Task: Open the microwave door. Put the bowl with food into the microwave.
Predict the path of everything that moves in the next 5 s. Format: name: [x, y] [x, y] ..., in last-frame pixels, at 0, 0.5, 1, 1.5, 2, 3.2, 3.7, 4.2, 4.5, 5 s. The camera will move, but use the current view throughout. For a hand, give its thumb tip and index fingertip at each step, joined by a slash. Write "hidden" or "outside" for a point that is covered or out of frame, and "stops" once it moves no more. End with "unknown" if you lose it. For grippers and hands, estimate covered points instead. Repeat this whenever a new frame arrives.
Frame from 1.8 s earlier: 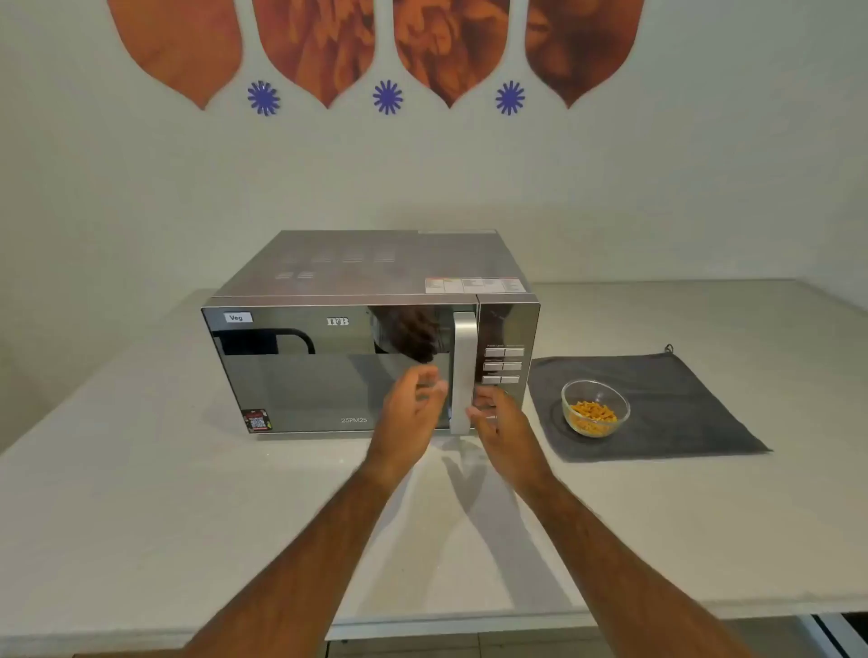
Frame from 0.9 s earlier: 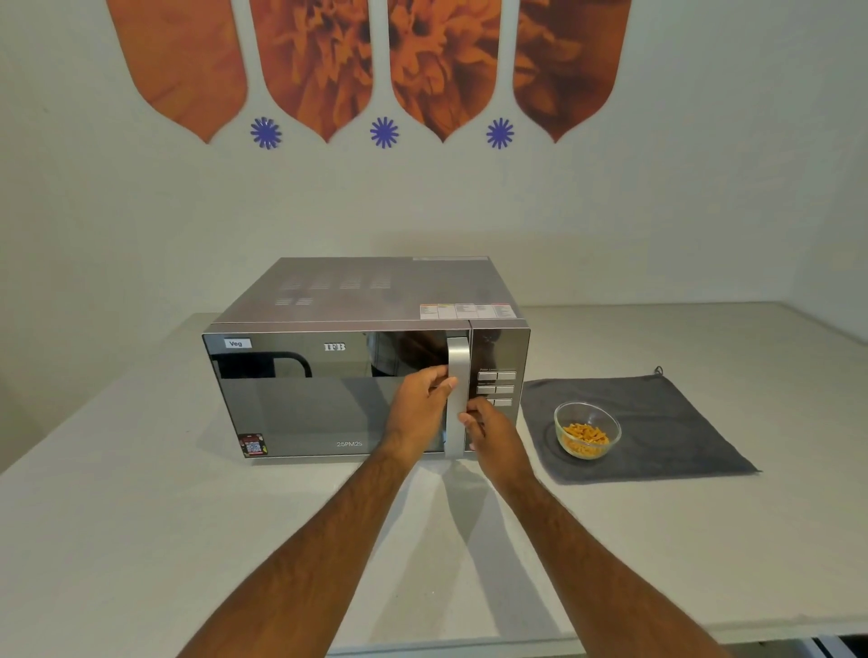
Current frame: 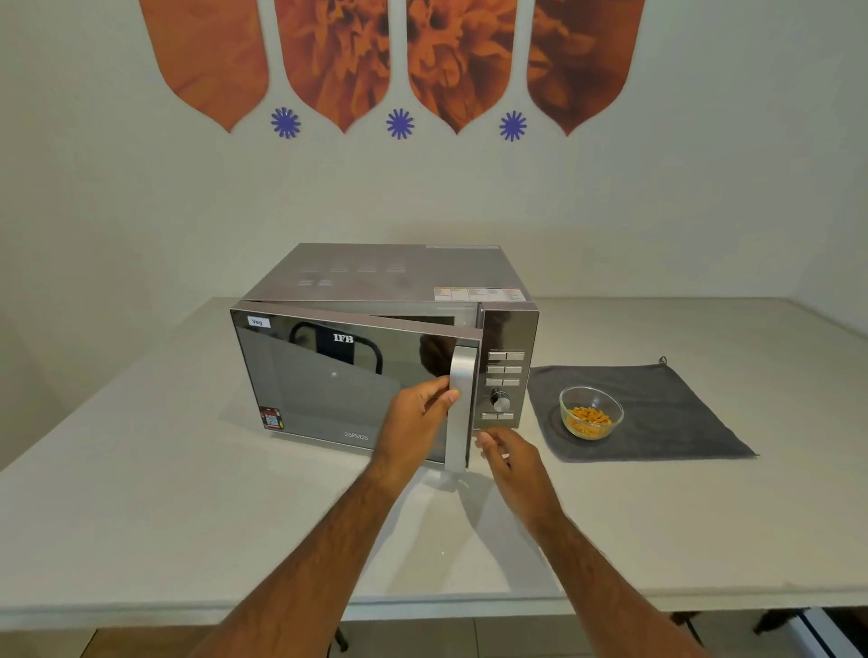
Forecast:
microwave door: [354, 384] [343, 400] [312, 425] [277, 446] [216, 466] [186, 463] stops
left hand: [457, 391]/[452, 379] [433, 434]/[428, 415] [348, 514]/[345, 490] [206, 554]/[223, 533] [21, 566]/[89, 557] [401, 460]/[368, 406] [453, 486]/[425, 450] [517, 477]/[500, 458] [560, 429]/[555, 435] [575, 406]/[557, 402]
right hand: [483, 434]/[477, 438] [475, 486]/[490, 458] [446, 506]/[473, 460] [420, 509]/[446, 460] [413, 507]/[440, 459] [472, 491]/[485, 465] [508, 484]/[518, 458] [553, 450]/[560, 450] [595, 409]/[602, 411] [614, 411]/[613, 415]

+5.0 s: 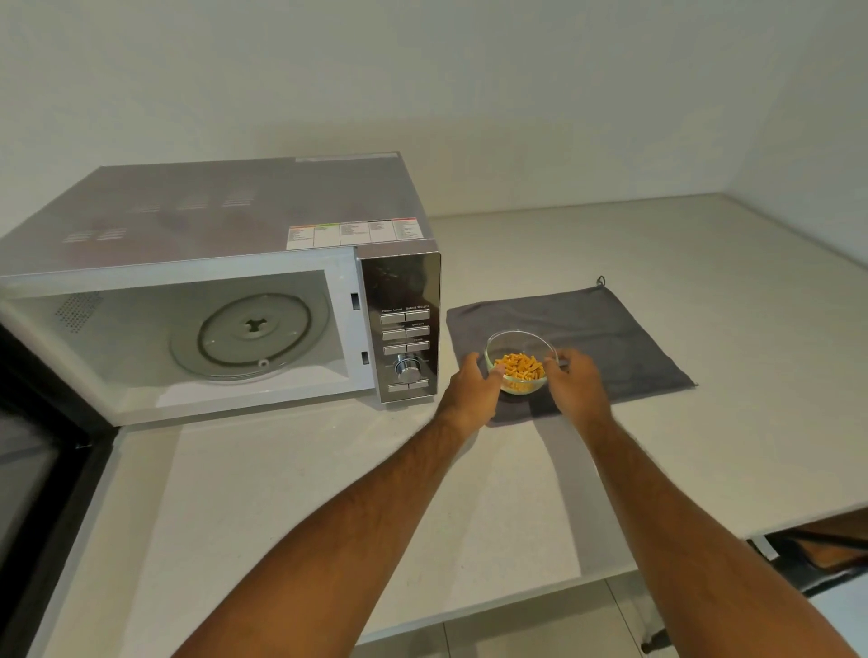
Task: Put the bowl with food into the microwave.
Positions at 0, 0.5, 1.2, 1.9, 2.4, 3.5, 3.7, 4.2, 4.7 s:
glass bowl with yellow food: [519, 364] [519, 368] [483, 419] [342, 417] [255, 379] [246, 329] [248, 326] [241, 323] [241, 323]
left hand: [502, 361]/[483, 354] [494, 367]/[491, 365] [455, 416]/[447, 415] [304, 421]/[302, 429] [211, 383]/[214, 386] [206, 323]/[208, 328] [206, 310]/[218, 328] [214, 337]/[219, 342] [224, 378]/[225, 375]
right hand: [547, 358]/[547, 361] [549, 366]/[548, 366] [513, 417]/[521, 422] [374, 404]/[383, 408] [287, 356]/[288, 359] [272, 310]/[272, 311] [274, 307]/[271, 302] [280, 334]/[272, 339] [287, 386]/[300, 362]

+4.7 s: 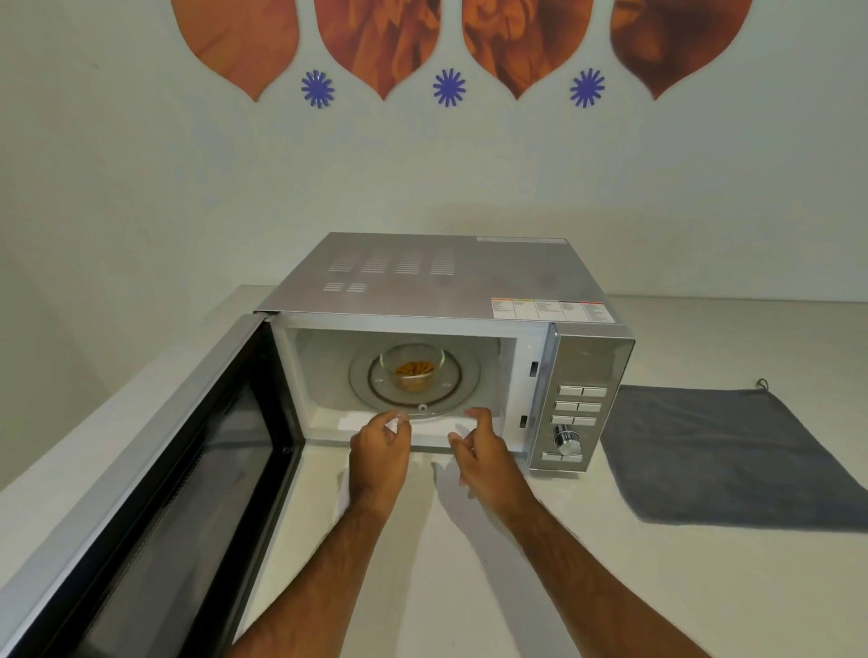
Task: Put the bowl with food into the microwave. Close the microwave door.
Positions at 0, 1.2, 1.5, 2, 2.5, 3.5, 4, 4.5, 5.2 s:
microwave door: [183, 488] [183, 488] [183, 488] [214, 505] [238, 496] [379, 426] [395, 406] [398, 390] [397, 390]
left hand: [403, 415]/[399, 413] [420, 533]/[396, 473] [422, 520]/[390, 432] outside/[35, 491] outside/[31, 624] [465, 541]/[478, 526] [533, 450]/[533, 439] [544, 402]/[538, 387] [541, 385]/[534, 372]
right hand: [452, 434]/[463, 414] [486, 560]/[517, 501] [480, 554]/[514, 505] [484, 557]/[515, 506] [487, 562]/[518, 504] [540, 528]/[533, 536] [545, 511]/[530, 502] [528, 452]/[527, 441] [528, 438]/[529, 430]

